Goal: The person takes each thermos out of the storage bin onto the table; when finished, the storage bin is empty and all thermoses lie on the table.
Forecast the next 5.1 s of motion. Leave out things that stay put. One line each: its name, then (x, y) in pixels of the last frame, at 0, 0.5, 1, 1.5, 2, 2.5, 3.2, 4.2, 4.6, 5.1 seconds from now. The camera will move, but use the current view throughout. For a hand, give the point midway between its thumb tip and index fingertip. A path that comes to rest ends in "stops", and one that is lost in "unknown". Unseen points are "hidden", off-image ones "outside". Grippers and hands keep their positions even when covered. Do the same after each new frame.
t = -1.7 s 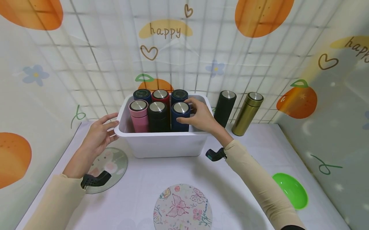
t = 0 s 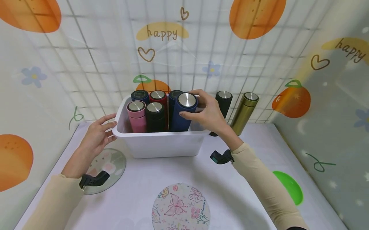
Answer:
blue thermos with silver top: (183, 115) (186, 112) (192, 106) (202, 99) (213, 98) (227, 99) (251, 103) (263, 111) (264, 116) (266, 118)
right hand: (183, 104) (188, 101) (198, 93) (212, 88) (225, 88) (243, 88) (272, 93) (281, 101) (280, 104) (279, 107)

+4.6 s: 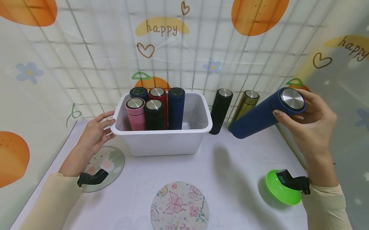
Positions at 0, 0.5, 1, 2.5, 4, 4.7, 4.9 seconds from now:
blue thermos with silver top: (266, 115) (268, 117) (273, 119) (269, 117) (264, 113) stops
right hand: (283, 104) (281, 106) (282, 106) (278, 101) (271, 97) (273, 97) (275, 96)

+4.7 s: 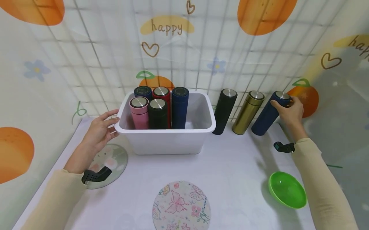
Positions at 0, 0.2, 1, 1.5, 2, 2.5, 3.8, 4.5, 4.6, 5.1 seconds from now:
right hand: (278, 98) (281, 97) (294, 95) (292, 92) (283, 89) (272, 89) (244, 80) (232, 75) (229, 75) (217, 74)

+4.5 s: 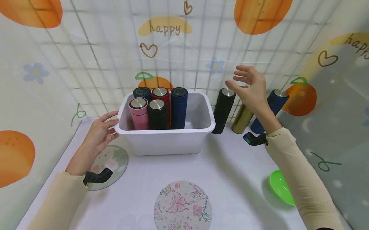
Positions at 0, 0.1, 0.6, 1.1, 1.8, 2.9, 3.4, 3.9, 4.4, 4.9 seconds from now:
blue thermos with black top: (179, 109) (179, 109) (179, 109) (179, 109) (179, 109) (178, 108) (179, 109) (180, 105) (186, 96) (193, 87)
right hand: (230, 75) (227, 74) (216, 74) (203, 73) (194, 75) (177, 96) (177, 95) (178, 88) (186, 78) (197, 67)

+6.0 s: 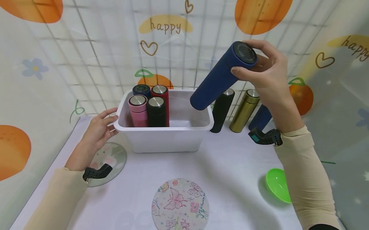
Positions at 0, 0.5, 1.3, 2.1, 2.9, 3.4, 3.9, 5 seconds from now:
blue thermos with black top: (223, 76) (233, 81) (252, 87) (262, 98) (284, 115) (287, 117) (287, 116) (282, 113)
right hand: (237, 59) (252, 65) (281, 77) (293, 92) (298, 103) (301, 103) (301, 102) (294, 98)

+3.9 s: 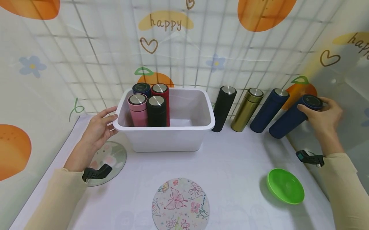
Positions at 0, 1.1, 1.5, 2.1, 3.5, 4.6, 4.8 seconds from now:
blue thermos with black top: (294, 118) (287, 113) (285, 112) (283, 113) (293, 108) stops
right hand: (305, 101) (298, 98) (293, 96) (293, 97) (310, 87) (259, 100) (254, 101)

